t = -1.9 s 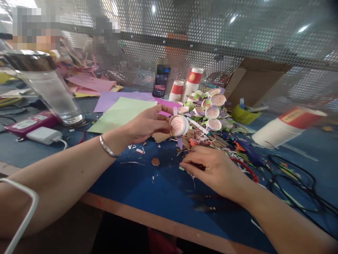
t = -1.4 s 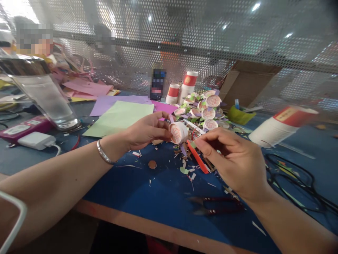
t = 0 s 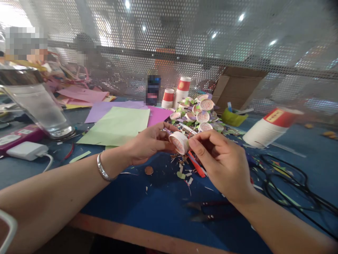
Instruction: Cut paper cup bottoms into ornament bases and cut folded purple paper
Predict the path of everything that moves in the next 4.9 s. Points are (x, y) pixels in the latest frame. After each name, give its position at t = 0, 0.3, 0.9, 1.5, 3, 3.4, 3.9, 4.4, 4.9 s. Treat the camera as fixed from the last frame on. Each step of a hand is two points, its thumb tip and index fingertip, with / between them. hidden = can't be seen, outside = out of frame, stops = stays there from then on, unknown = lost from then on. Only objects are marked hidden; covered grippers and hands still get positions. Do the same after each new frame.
round cup-bottom ornament with paper tabs: (179, 143) (179, 143) (169, 130) (162, 125) (181, 150) (181, 150) (183, 148) stops
small green paper tab: (181, 175) (181, 175) (181, 175) (181, 176) (188, 148) (188, 147) (190, 145) (190, 143) (189, 136)
left hand: (178, 147)/(177, 132) (180, 148)/(177, 131) (171, 135)/(168, 125) (163, 125)/(162, 119) (170, 150)/(179, 134) (172, 151)/(180, 135) (175, 153)/(180, 134) (176, 153)/(179, 136) (177, 150)/(178, 138)
right hand: (190, 141)/(191, 148) (190, 142)/(192, 149) (196, 136)/(196, 145) (184, 173)/(177, 172) (190, 143)/(192, 149) (189, 143)/(193, 149) (191, 142)/(193, 148) (190, 141)/(192, 145) (200, 140)/(193, 138)

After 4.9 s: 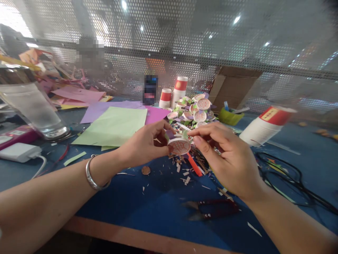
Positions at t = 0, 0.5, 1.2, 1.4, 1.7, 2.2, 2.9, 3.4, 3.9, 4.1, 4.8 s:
round cup-bottom ornament with paper tabs: (179, 145) (179, 146) (177, 137) (177, 138) (176, 142) (173, 132) (177, 139) (177, 142) (192, 131) (197, 125) (218, 119)
left hand: (174, 150)/(175, 137) (173, 151)/(174, 142) (177, 145)/(170, 136) (178, 146)/(170, 137) (180, 149)/(173, 142) (174, 133)/(174, 134) (179, 140)/(169, 138) (179, 145)/(169, 142) (170, 119)/(164, 126) (169, 122)/(163, 125) (169, 130)/(164, 125)
right hand: (196, 138)/(189, 137) (194, 141)/(186, 139) (195, 138)/(190, 133) (196, 140)/(188, 134) (191, 143)/(184, 135) (198, 136)/(195, 131) (192, 137)/(191, 134) (181, 151)/(181, 131) (186, 139)/(193, 123) (193, 131)/(199, 119) (217, 117)/(216, 116)

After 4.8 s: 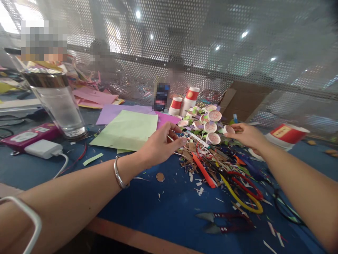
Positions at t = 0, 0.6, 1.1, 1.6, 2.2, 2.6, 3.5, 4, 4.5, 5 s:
round cup-bottom ornament with paper tabs: (229, 131) (232, 137) (236, 119) (215, 100) (207, 106) stops
magenta paper sheet: (166, 120) (166, 120) (166, 120) (166, 120) (166, 120) (166, 120) (167, 123) (164, 127) (158, 130) (167, 123)
light green paper sheet: (127, 131) (127, 131) (127, 131) (127, 131) (127, 131) (127, 131) (127, 131) (127, 131) (131, 127) (136, 125)
brown corrugated cardboard piece: hidden hidden hidden hidden (166, 148) (166, 148) (166, 153) (162, 160) stops
left hand: (188, 140)/(180, 134) (180, 137)/(177, 133) (180, 138)/(177, 135) (182, 140)/(179, 137) (173, 125)/(173, 132) (166, 117)/(165, 125) (164, 136)/(162, 134) (149, 150)/(156, 136) (146, 132)/(150, 132) (147, 119)/(156, 117)
right hand: (228, 129)/(227, 128) (232, 135)/(232, 132) (234, 121)/(235, 116) (214, 99)/(215, 96) (224, 104)/(224, 106) (218, 137)/(224, 147) (223, 147)/(219, 146) (222, 149)/(218, 147) (221, 150)/(217, 149) (224, 148)/(218, 146)

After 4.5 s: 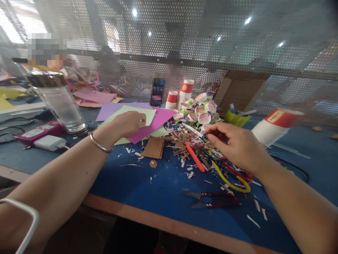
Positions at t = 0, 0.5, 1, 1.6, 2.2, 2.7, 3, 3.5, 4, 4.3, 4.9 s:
red and white paper cup: (187, 88) (187, 88) (187, 88) (187, 88) (186, 88) (192, 72) (183, 78) (175, 140) (171, 131) (169, 130) (161, 130)
magenta paper sheet: (154, 124) (162, 113) stops
left hand: (140, 124)/(144, 125) (139, 112)/(148, 110) (147, 134)/(150, 129) (170, 136)/(168, 138) (166, 137)/(168, 139) (165, 134)/(167, 134) (166, 124)/(162, 111) (183, 139)/(179, 120) (178, 129)/(174, 117) (176, 131)/(173, 115) (162, 136)/(168, 121)
right hand: (209, 136)/(205, 135) (211, 134)/(207, 133) (218, 130)/(215, 130) (198, 107)/(198, 109) (190, 83)/(189, 83) (198, 67)/(197, 68) (193, 72)/(192, 72) (181, 108)/(183, 112) (186, 83)/(187, 80) (191, 79)/(191, 79) (198, 79)/(200, 79)

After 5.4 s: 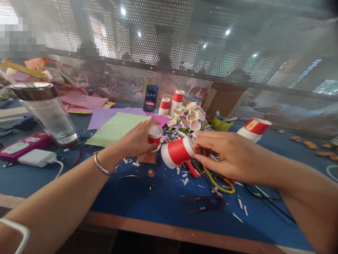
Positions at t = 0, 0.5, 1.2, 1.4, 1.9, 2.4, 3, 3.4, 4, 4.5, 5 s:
red and white paper cup: (177, 152) (167, 166) (180, 158) (180, 151) (181, 157) (177, 164) (182, 168) (183, 171) (187, 153) (180, 145) (178, 141)
scissors with yellow and red handles: (218, 178) (218, 178) (217, 166) (220, 158) (222, 146) (192, 143) (202, 156) (202, 153) (219, 146) (216, 145) (213, 145)
left hand: (157, 144)/(161, 125) (161, 139)/(158, 119) (184, 167)/(184, 141) (183, 144)/(185, 124) (184, 148)/(175, 120) (193, 168)/(169, 117) (200, 173)/(177, 120) (200, 178)/(181, 123) (194, 160)/(185, 140) (190, 146)/(188, 140) (188, 147)/(186, 139)
right hand: (195, 156)/(201, 159) (201, 155)/(203, 158) (221, 174)/(215, 164) (222, 168)/(222, 156) (217, 148)/(217, 148) (185, 157)/(189, 142) (193, 167)/(191, 147) (184, 167)/(188, 149) (202, 147)/(205, 140) (205, 144)/(203, 143) (208, 149)/(201, 146)

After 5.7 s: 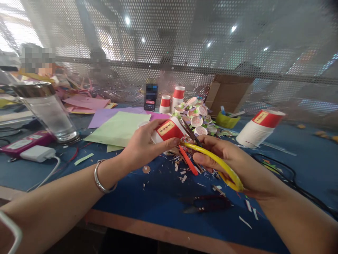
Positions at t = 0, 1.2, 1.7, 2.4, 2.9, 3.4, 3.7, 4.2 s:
red and white paper cup: (169, 132) (188, 143) (187, 137) (176, 122) (175, 118) (175, 121) (176, 123) (185, 130)
scissors with yellow and red handles: (202, 150) (214, 137) (219, 134) (208, 144) (198, 158) stops
left hand: (181, 139)/(173, 127) (186, 150)/(173, 133) (178, 139)/(175, 139) (174, 131)/(164, 122) (174, 133)/(158, 122) (174, 136)/(160, 126) (173, 137)/(161, 126) (184, 145)/(169, 132)
right hand: (191, 157)/(186, 149) (198, 142)/(205, 132) (204, 136)/(215, 128) (195, 148)/(195, 139) (186, 160)/(182, 155) (185, 157)/(181, 157) (184, 159)/(182, 161) (183, 153)/(184, 159)

